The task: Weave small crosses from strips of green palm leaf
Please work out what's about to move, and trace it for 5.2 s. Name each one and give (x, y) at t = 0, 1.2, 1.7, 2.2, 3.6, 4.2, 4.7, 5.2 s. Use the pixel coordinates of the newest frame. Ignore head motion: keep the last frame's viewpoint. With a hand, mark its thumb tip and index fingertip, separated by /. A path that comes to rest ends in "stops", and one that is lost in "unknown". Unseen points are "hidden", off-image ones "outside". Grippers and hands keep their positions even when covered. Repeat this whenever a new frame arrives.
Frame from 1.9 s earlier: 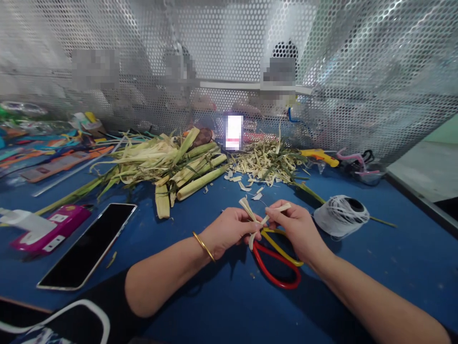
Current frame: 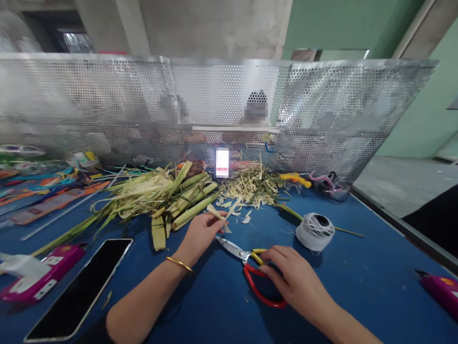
woven palm leaf cross: (224, 221) (249, 254) (248, 249) (251, 255) (214, 225) stops
green palm leaf strip: (345, 231) (345, 231) (345, 231) (345, 231) hidden (337, 212) (294, 217) (252, 218)
left hand: (228, 221)/(230, 218) (253, 254)/(251, 254) (250, 247)/(245, 247) (256, 253)/(253, 252) (227, 220)/(221, 222) (226, 218)/(225, 217) (252, 231)/(252, 227) (234, 218)/(236, 220)
right hand: (262, 263)/(261, 266) (256, 256)/(251, 265) (258, 249)/(254, 258) (251, 253)/(251, 263) (323, 221)/(316, 220) (344, 218)/(342, 220) (297, 224)/(295, 224) (260, 226)/(262, 225)

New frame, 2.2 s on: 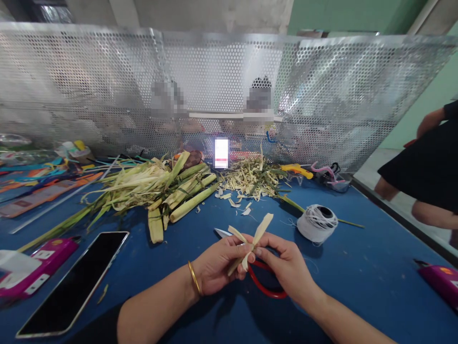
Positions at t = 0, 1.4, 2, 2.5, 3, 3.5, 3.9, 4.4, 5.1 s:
woven palm leaf cross: (252, 247) (214, 218) stops
green palm leaf strip: (347, 223) hidden (339, 204) (298, 210) (256, 210) (260, 218) (260, 227) (256, 222) (246, 222)
left hand: (258, 247)/(254, 245) (227, 212)/(221, 215) (226, 211)/(225, 209) (254, 224)/(254, 221) (235, 211)/(237, 213) (254, 235)/(251, 237) (261, 236)/(259, 245) (254, 235)/(254, 239) (252, 230)/(247, 234)
right hand: (253, 247)/(252, 257) (324, 213)/(317, 212) (346, 210)/(344, 212) (303, 217)/(299, 217) (262, 219)/(264, 218) (248, 222)/(252, 230) (256, 224)/(254, 222) (245, 232)/(258, 239) (247, 236)/(253, 246)

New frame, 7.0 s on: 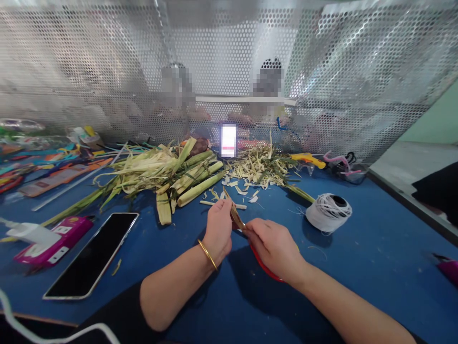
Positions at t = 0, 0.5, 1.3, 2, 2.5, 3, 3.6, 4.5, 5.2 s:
green palm leaf strip: (235, 214) (234, 214) (254, 204) (258, 215) (267, 209) (268, 212) (270, 209) (272, 214) (265, 215)
left hand: (234, 198)/(234, 208) (231, 196)/(234, 206) (253, 206)/(251, 215) (255, 208)/(248, 231) (269, 217)/(256, 227) (270, 221)/(265, 230) (265, 213)/(263, 224) (274, 225)/(266, 232) (264, 219)/(261, 227)
right hand: (248, 230)/(248, 240) (240, 231)/(242, 245) (252, 216)/(252, 217) (250, 221)/(253, 227) (264, 208)/(263, 211) (269, 203)/(266, 207) (270, 199)/(270, 201) (272, 200)/(272, 203) (266, 204)/(266, 216)

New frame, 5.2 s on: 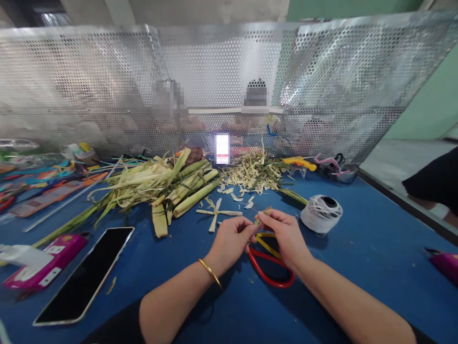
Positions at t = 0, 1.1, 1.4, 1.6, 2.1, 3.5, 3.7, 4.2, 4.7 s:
red and yellow scissors: (262, 251) (287, 224) (288, 228) (286, 231) (285, 235) (275, 239) stops
green palm leaf strip: (259, 221) (232, 205) (234, 205) (238, 204) (238, 212) (255, 231) (252, 219) (245, 220) (255, 236)
left hand: (258, 224)/(256, 233) (236, 206)/(235, 212) (237, 205)/(237, 211) (240, 205)/(240, 213) (246, 209)/(244, 218) (254, 230)/(249, 222) (250, 214)/(246, 220) (245, 214)/(244, 219) unknown
right hand: (259, 210)/(260, 222) (284, 237)/(275, 219) (276, 240)/(269, 218) (273, 242)/(268, 223) (272, 242)/(268, 237) (257, 232)/(258, 234) (255, 224)/(259, 229) (246, 227)/(251, 234) (250, 219)/(258, 227)

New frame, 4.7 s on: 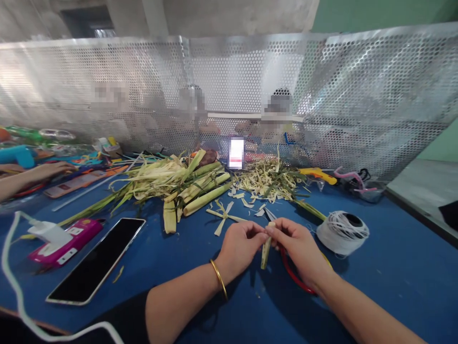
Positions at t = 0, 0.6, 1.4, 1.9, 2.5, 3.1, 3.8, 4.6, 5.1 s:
green palm leaf strip: (267, 246) (270, 240) (277, 236) (276, 235) (275, 236) (278, 238) (262, 228) (255, 230) (259, 234)
right hand: (264, 226)/(270, 237) (272, 225)/(271, 226) (277, 221)/(277, 226) (279, 216)/(281, 223) (279, 216)/(280, 222) (267, 236)/(265, 234) (262, 232)/(264, 244) (263, 241)/(256, 239) (266, 240)/(259, 236)

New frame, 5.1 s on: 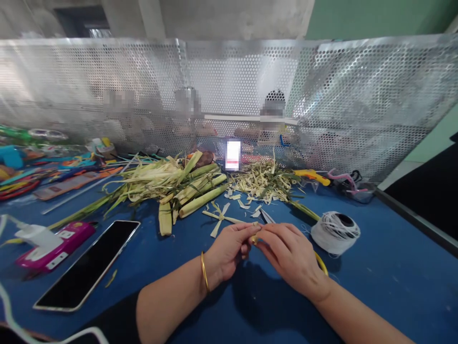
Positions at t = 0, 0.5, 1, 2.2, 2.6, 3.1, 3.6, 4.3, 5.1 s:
green palm leaf strip: (254, 234) (255, 238) (257, 237) (269, 240) (265, 230) (263, 231) (271, 233) (257, 217) (259, 214)
left hand: (263, 226)/(261, 232) (259, 232)/(258, 235) (263, 235)/(261, 240) (271, 244)/(269, 258) (267, 232)/(266, 247) (267, 240)/(270, 236) (276, 246)/(274, 251) (261, 230)/(256, 233) (262, 229)/(258, 230)
right hand: (261, 241)/(254, 236) (265, 242)/(252, 239) (264, 240)/(253, 238) (264, 232)/(269, 239) (266, 225)/(264, 230) (268, 227)/(270, 233) (275, 220)/(278, 224) (268, 234)/(257, 233) (262, 233)/(264, 239)

